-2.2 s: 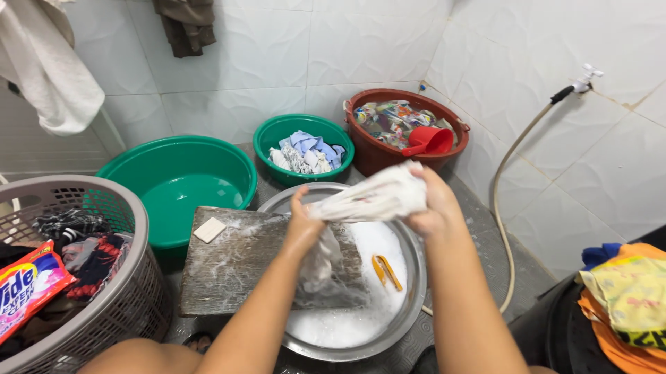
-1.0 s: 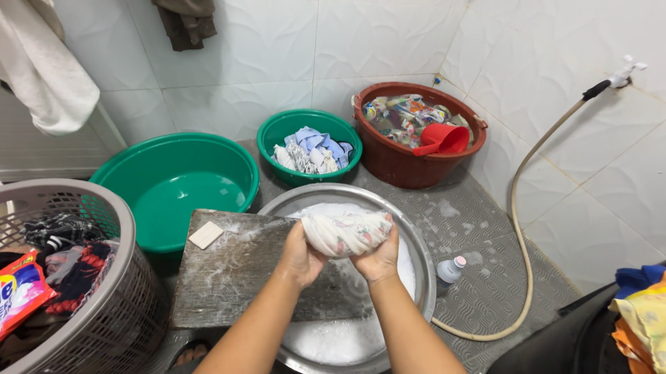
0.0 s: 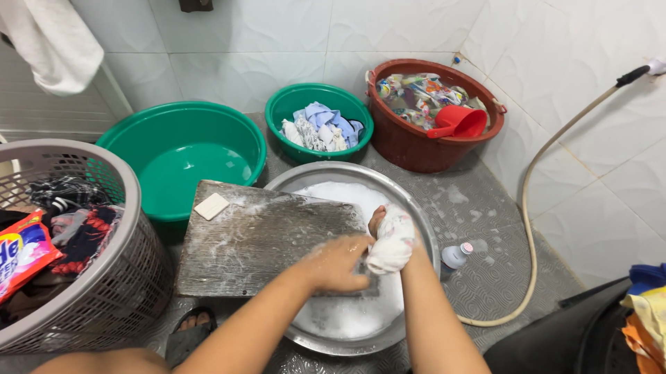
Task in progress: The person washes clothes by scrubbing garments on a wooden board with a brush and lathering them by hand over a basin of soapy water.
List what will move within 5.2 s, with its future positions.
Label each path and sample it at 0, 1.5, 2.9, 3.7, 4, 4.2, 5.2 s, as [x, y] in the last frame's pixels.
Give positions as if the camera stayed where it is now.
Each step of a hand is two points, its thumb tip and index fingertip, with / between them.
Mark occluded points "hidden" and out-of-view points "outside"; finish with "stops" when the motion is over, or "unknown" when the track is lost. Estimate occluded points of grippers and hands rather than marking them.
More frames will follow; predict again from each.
white printed garment: [392, 241] [336, 260] [347, 199] [345, 239] [358, 262] [351, 254] [334, 235]
left hand: [365, 273]/[372, 245] [341, 249]/[340, 241] [355, 191]/[348, 195] [399, 223]/[384, 242] [406, 245]/[388, 262] [399, 254]/[379, 273] [343, 238]/[336, 243]
right hand: [391, 205]/[377, 202] [355, 226]/[357, 243] [381, 186]/[384, 184] [336, 293]/[331, 285] [343, 312]/[341, 305] [339, 318]/[336, 311] [340, 242]/[330, 245]

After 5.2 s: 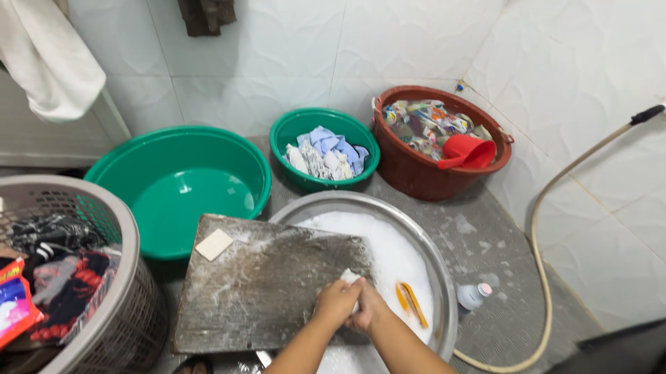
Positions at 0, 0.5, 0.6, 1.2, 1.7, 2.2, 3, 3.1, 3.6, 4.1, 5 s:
white printed garment: [351, 280] [358, 149] [352, 167] stops
pale lavender-white garment: hidden hidden hidden hidden hidden [379, 353] [330, 294] [327, 288] [326, 269] [326, 274] [327, 267]
left hand: [356, 278]/[348, 282] [300, 242]/[304, 248] [299, 248]/[302, 254] [301, 286]/[301, 287] [305, 299]/[306, 300] [340, 312]/[339, 323] [282, 255]/[287, 258] [275, 245]/[282, 246] [273, 227]/[284, 225] [287, 256]/[310, 256] [322, 290]/[307, 267]
right hand: [351, 281]/[340, 284] [373, 160]/[371, 165] [368, 179]/[368, 181] [294, 372]/[285, 363] outside [395, 323]/[387, 326] [389, 334]/[390, 335] [389, 332]/[391, 334] [373, 278]/[379, 274] [361, 277]/[359, 274] [333, 283]/[328, 286]

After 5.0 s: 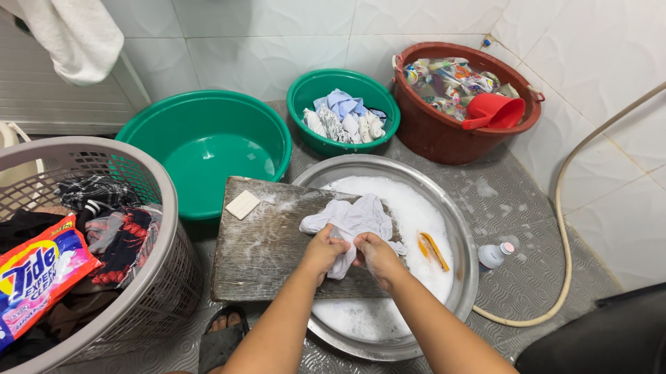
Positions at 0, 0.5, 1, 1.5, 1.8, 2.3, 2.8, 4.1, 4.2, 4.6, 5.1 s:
pale lavender-white garment: [352, 224] [356, 229] [357, 240] [380, 224] [374, 246] [346, 238] [400, 235] [365, 222] [365, 225] [391, 247] [394, 233]
left hand: [347, 246]/[331, 225] [337, 228]/[331, 220] [355, 211]/[352, 230] [350, 215]/[362, 209] [367, 213]/[376, 214] [358, 197]/[373, 198] [383, 195]/[383, 199] [275, 167]/[268, 165] [285, 176]/[271, 170] [395, 238]/[395, 193] [350, 203]/[348, 197]
right hand: [358, 239]/[353, 243] [334, 246]/[331, 250] [364, 246]/[358, 242] [406, 203]/[398, 189] [375, 255]/[380, 227] [350, 268]/[340, 267] [427, 213]/[424, 215] [441, 220]/[429, 221] [436, 218]/[424, 218] [409, 222]/[397, 215] [436, 219]/[434, 219]

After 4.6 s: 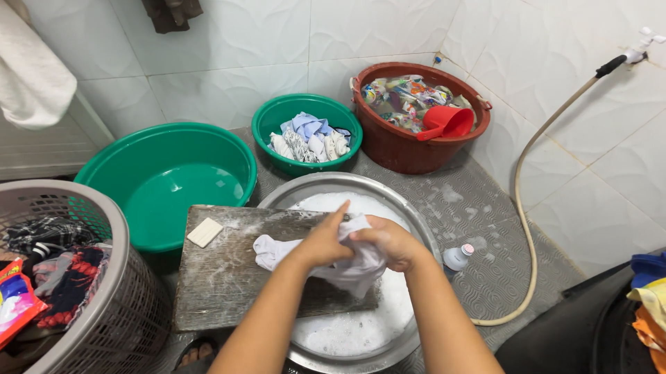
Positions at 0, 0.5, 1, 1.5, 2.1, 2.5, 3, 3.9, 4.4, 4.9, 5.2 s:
pale lavender-white garment: [343, 260] [345, 245] [332, 264] [330, 246] [346, 225] [326, 242] [312, 252] [331, 249] [289, 234] [294, 234] [285, 242]
cream soap bar: [204, 232] [204, 232] [204, 232] [204, 232] [204, 232] [204, 232] [190, 232] [386, 276] [396, 280] [403, 280] [319, 262]
left hand: [349, 251]/[346, 207] [305, 220]/[304, 215] [339, 223]/[351, 225] [326, 208]/[348, 212] [281, 206]/[306, 205] [266, 244]/[286, 247] [261, 263]/[270, 274] [308, 219]/[323, 220] [280, 207]/[290, 201] [309, 224]/[304, 217] [309, 240]/[303, 233]
right hand: [355, 233]/[346, 227] [377, 228]/[377, 228] [369, 202]/[367, 213] [372, 210]/[352, 215] [407, 171]/[406, 167] [366, 146]/[366, 138] [183, 251]/[188, 227] [395, 260]/[392, 259] [406, 273]/[403, 270] [408, 274]/[404, 273] [325, 252]/[316, 254]

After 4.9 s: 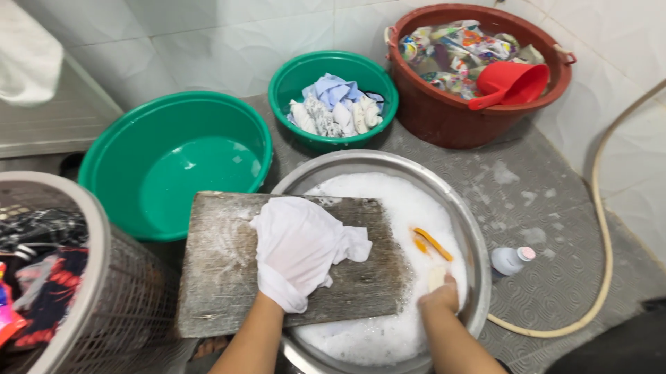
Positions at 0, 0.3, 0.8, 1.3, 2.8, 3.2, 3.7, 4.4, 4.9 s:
pale lavender-white garment: [302, 247] [291, 254] [311, 240] [311, 211] [338, 261] [346, 289] [339, 230] [360, 288] [358, 261]
cream soap bar: [436, 277] [337, 258] [302, 249] hidden hidden hidden hidden hidden hidden
left hand: [322, 234]/[315, 224] [321, 253]/[315, 241] [296, 221]/[316, 219] [281, 185]/[311, 185] [326, 235]/[366, 239] [367, 240]/[377, 253] [319, 213]/[362, 223] [384, 238]/[396, 250] [359, 220]/[370, 218]
right hand: [442, 271]/[438, 267] [345, 245]/[334, 246] [302, 248]/[306, 241] [439, 279]/[437, 273] [386, 229]/[361, 215] [370, 238]/[361, 222] [396, 253]/[374, 237] [389, 232]/[383, 215] [414, 227]/[403, 215]

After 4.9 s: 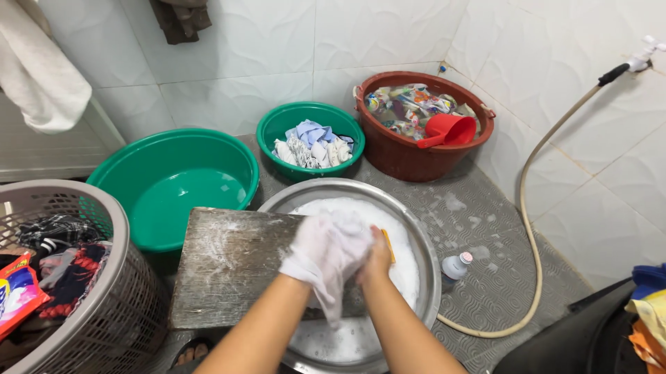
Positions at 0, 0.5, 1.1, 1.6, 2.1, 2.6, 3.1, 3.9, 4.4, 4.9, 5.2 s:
pale lavender-white garment: [331, 255] [321, 258] [303, 269] [303, 272] [311, 267] [301, 277] [308, 293] [314, 296] [314, 259] [332, 269] [340, 293]
cream soap bar: hidden hidden hidden hidden [257, 266] [225, 244] [225, 244] [225, 244] [225, 244] [225, 244] hidden
left hand: [330, 217]/[338, 216] [310, 234]/[320, 234] [319, 234]/[324, 241] [276, 302]/[275, 312] [227, 213]/[231, 218] [256, 243]/[257, 245] [309, 275]/[314, 271] [327, 278]/[332, 269] [327, 200]/[327, 209] [276, 259]/[258, 243] [259, 310]/[281, 280]
right hand: [375, 229]/[367, 223] [297, 243]/[304, 226] [309, 265]/[311, 260] [338, 250]/[336, 240] [264, 254]/[261, 254] [292, 293]/[298, 275] [319, 304]/[320, 307] [336, 274]/[339, 272] [345, 221]/[335, 227] [409, 260]/[406, 243] [418, 254]/[408, 242]

